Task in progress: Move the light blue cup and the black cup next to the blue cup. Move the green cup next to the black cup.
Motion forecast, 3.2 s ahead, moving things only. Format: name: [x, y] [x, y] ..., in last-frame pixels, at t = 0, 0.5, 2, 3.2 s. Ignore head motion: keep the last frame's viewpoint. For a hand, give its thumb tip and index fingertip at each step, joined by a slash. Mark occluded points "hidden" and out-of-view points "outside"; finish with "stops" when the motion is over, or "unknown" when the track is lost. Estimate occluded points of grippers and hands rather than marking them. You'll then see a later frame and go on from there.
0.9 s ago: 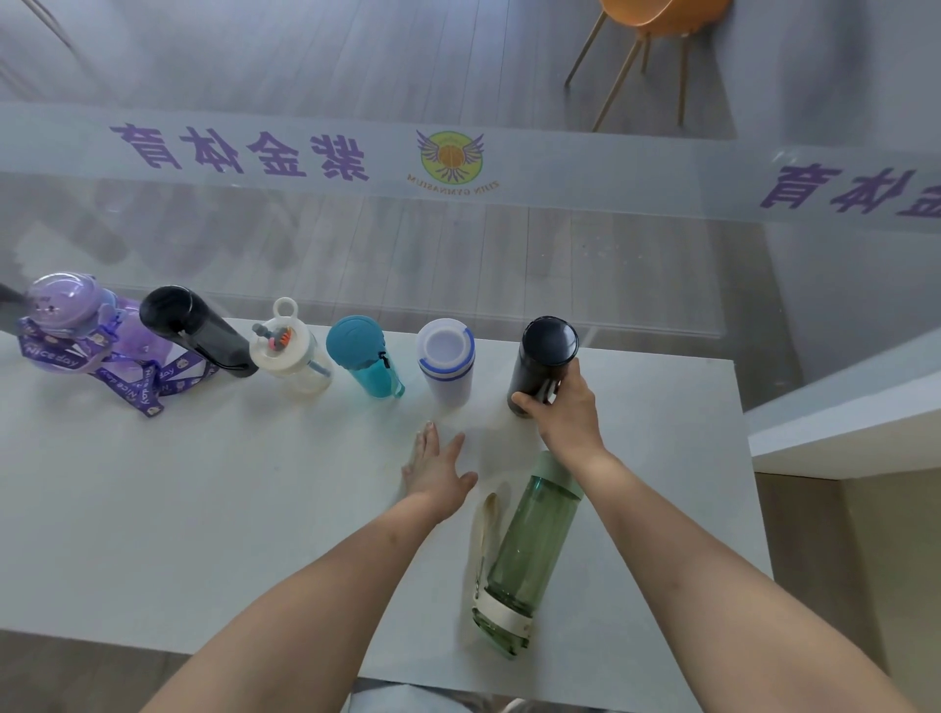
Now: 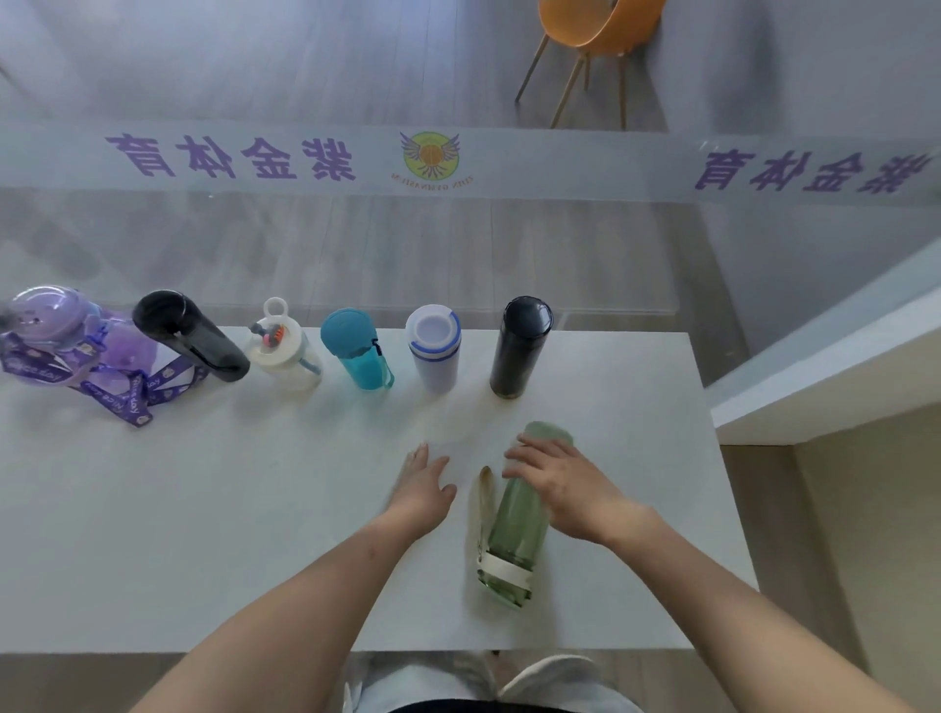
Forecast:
green translucent bottle with strap: [520, 517] [526, 512] [616, 392] [594, 345]
left hand: [450, 481]/[440, 451] [432, 527]/[424, 495] [507, 485]/[488, 443] [507, 482]/[489, 443]
right hand: [546, 488]/[504, 465] [546, 530]/[503, 493] [594, 422]/[629, 393] [580, 379]/[606, 344]

